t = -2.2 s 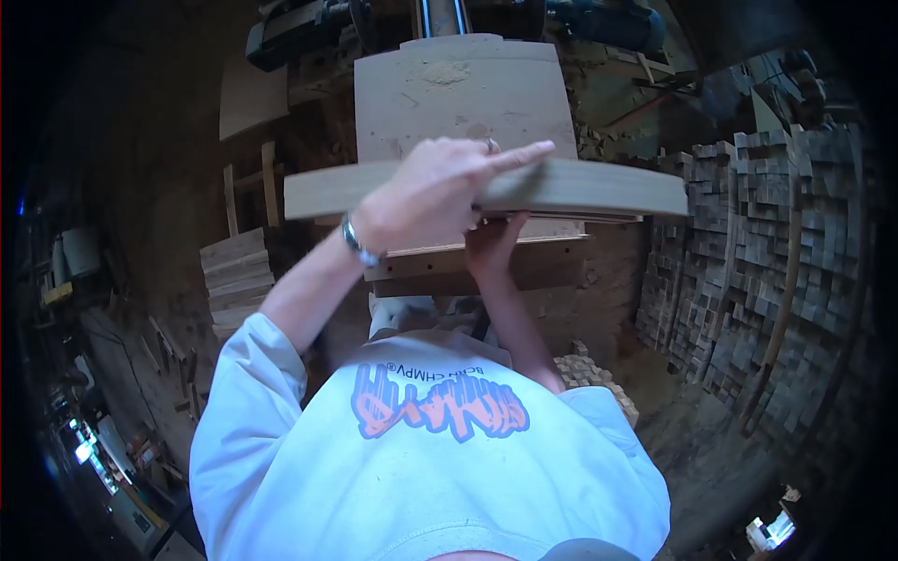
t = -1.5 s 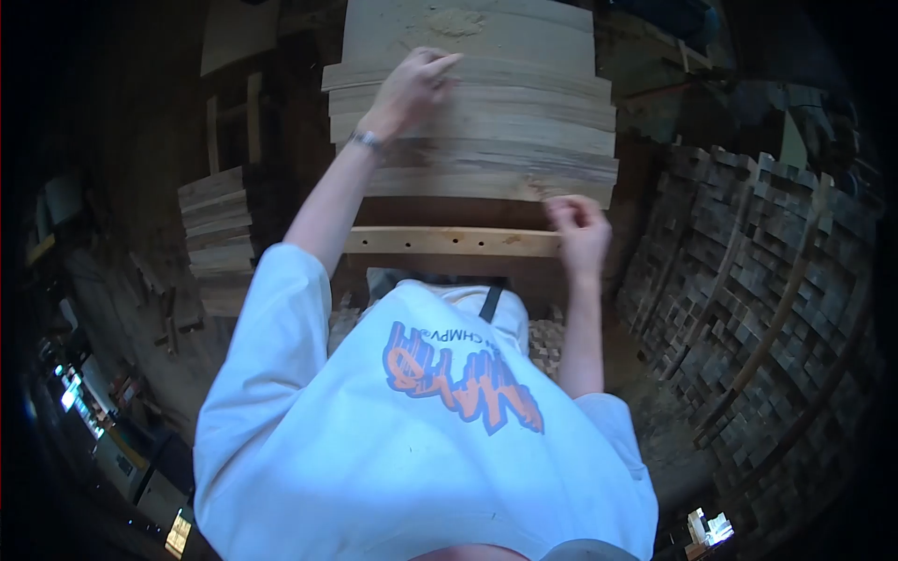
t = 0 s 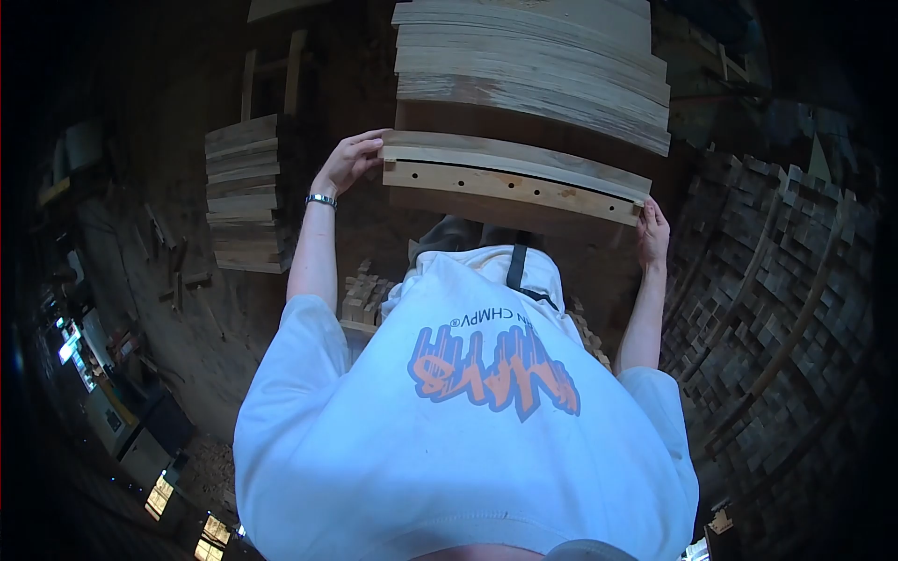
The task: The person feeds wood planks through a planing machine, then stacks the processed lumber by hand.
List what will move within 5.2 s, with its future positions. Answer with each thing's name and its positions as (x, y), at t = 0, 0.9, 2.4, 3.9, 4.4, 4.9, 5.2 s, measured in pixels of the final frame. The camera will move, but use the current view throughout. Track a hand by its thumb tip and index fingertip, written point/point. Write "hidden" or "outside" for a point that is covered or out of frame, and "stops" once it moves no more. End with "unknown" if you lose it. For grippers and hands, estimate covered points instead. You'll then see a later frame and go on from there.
left hand: (379, 139)/(391, 131) (385, 127)/(383, 122) (386, 102)/(390, 103) (383, 57)/(397, 65) (391, 44)/(392, 47) (392, 53)/(397, 54) (485, 57)/(477, 28)
right hand: (649, 203)/(640, 193) (646, 173)/(639, 165) (655, 131)/(644, 133) (661, 103)/(642, 111) (658, 96)/(650, 95) (656, 99)/(655, 103) (509, 166)/(542, 131)

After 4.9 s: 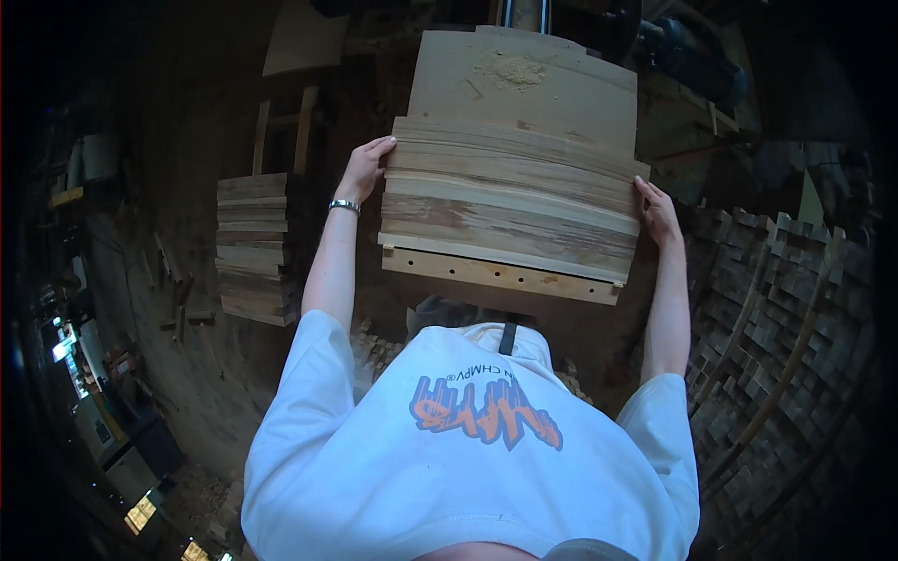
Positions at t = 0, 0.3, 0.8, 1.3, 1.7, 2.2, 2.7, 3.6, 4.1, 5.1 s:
bundle of wooden planks: (514, 196) (512, 205) (524, 134) (543, 20) outside outside outside (516, 132) (501, 184) (229, 250)
wooden sliding saw table: (516, 151) (516, 151) (528, 102) (542, 15) outside outside outside (526, 107) (513, 151) (513, 151)
left hand: (393, 140)/(398, 138) (475, 153)/(469, 123) (539, 98)/(536, 74) outside outside outside outside (549, 122)/(554, 89) (514, 200)/(538, 133) (195, 335)/(210, 245)
right hand: (639, 178)/(639, 179) (495, 258)/(526, 224) (495, 187)/(522, 163) (514, 37)/(539, 24) (516, 11)/outside outside outside (543, 166)/(592, 150) (584, 182)/(626, 174) (360, 240)/(371, 185)

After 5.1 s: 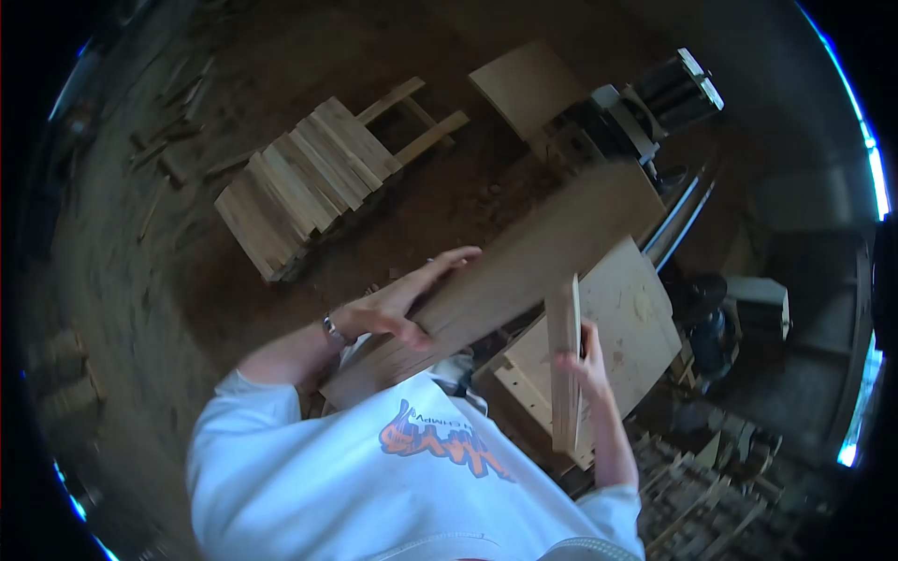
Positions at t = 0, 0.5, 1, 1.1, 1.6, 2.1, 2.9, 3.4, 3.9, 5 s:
bundle of wooden planks: (498, 288) (328, 126) (379, 82) (393, 83) (382, 121) (368, 139) (357, 133) stops
left hand: (431, 353)/(481, 258) (257, 172)/(299, 136) (351, 67)/(351, 70) (369, 75)/(363, 82) (380, 123)/(371, 126) (350, 160)/(352, 157) (253, 253)/(254, 259) (360, 418)/(360, 419) (432, 502)/(437, 504) (408, 515)/(424, 499)
right hand: (557, 360)/(571, 320) (345, 146)/(365, 141) (390, 83)/(378, 96) (399, 91)/(390, 103) (392, 120)/(387, 134) (369, 110)/(370, 127) (323, 174)/(332, 170) (288, 290)/(293, 281) (344, 486)/(342, 465) (376, 532)/(377, 520)

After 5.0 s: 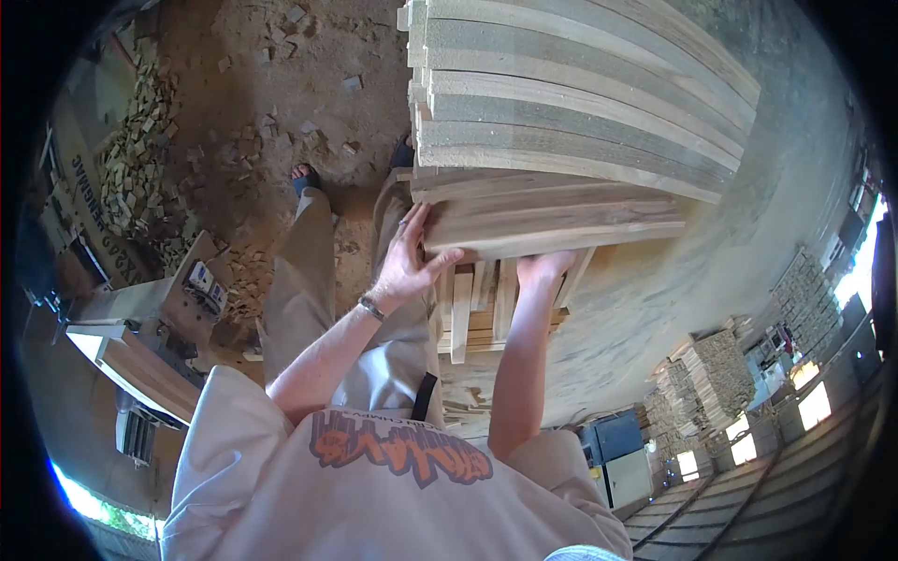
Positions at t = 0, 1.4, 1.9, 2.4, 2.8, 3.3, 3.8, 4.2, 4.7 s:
bundle of wooden planks: (547, 222) (568, 185) (388, 452) (236, 531) (167, 494) (134, 408) (146, 368) (149, 384) (147, 391)
left hand: (460, 254)/(421, 202) (478, 209)/(499, 174) (336, 454)/(327, 444) (245, 548)/(223, 551) (170, 525)/(151, 528) (123, 420)/(117, 399) (199, 440)/(199, 434) (225, 430)/(227, 419) (200, 430)/(204, 418)

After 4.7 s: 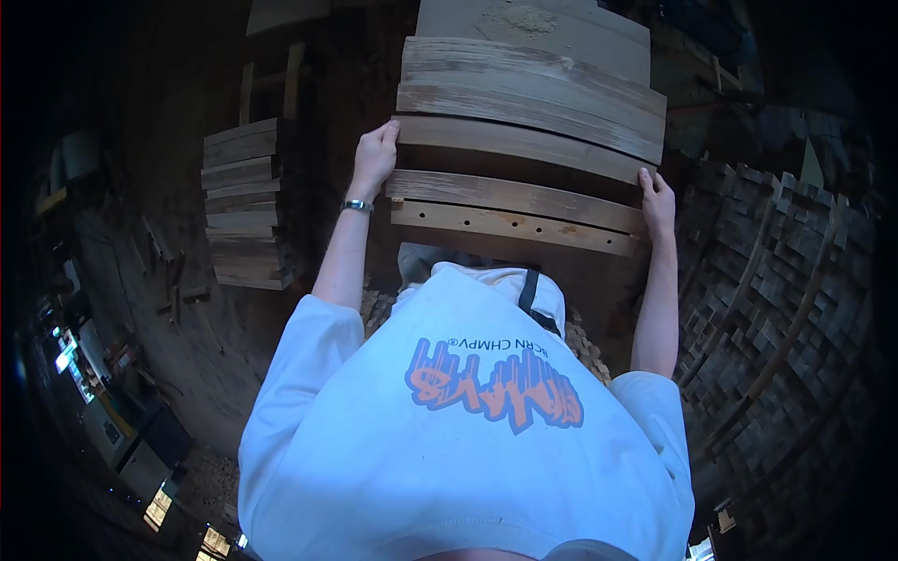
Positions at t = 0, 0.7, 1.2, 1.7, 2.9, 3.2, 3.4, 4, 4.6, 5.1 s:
bundle of wooden planks: (528, 126) (528, 136) (526, 139) stops
left hand: (395, 123)/(396, 126) (397, 93)/(402, 101) (382, 114)/(399, 125) (397, 101)/(398, 100) (392, 110)/(398, 107) (391, 112)/(396, 108) (390, 111)/(400, 109) (396, 73)/(400, 77) (397, 83)/(402, 83) (390, 106)/(395, 103)
right hand: (643, 171)/(641, 169) (649, 144)/(646, 144) (650, 154)/(644, 162) (650, 153)/(644, 148) (655, 140)/(645, 140) (655, 140)/(645, 143) (656, 138)/(643, 142) (654, 119)/(649, 116) (654, 134)/(643, 134) (658, 143)/(642, 140)

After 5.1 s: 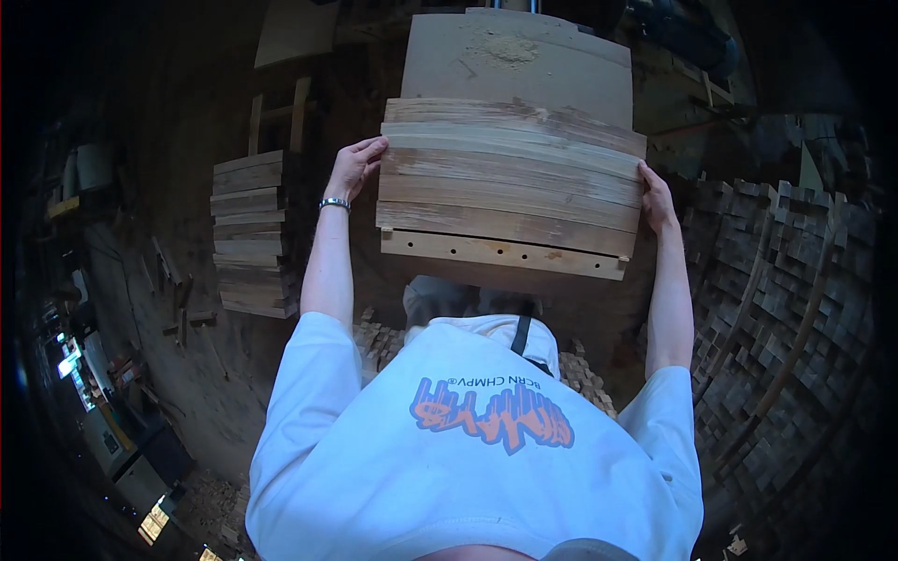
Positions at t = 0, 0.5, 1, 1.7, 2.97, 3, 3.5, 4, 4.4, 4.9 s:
bundle of wooden planks: (512, 173) (510, 169) (506, 184) (527, 54) outside outside outside (517, 67) (512, 146) (509, 176)
wooden sliding saw table: (514, 135) (508, 139) (504, 159) (533, 20) outside outside outside (503, 7) (487, 105) (487, 105)
left hand: (380, 140)/(387, 138) (377, 191)/(385, 186) (448, 191)/(439, 167) (547, 28)/(537, 11) outside outside outside (546, 39)/(541, 18) (411, 163)/(390, 143) (389, 166)/(386, 156)
right hand: (643, 162)/(628, 161) (638, 207)/(625, 203) (497, 235)/(524, 207) (509, 89)/(530, 72) outside outside outside (495, 108)/(546, 75) (608, 174)/(641, 187) (622, 184)/(637, 192)

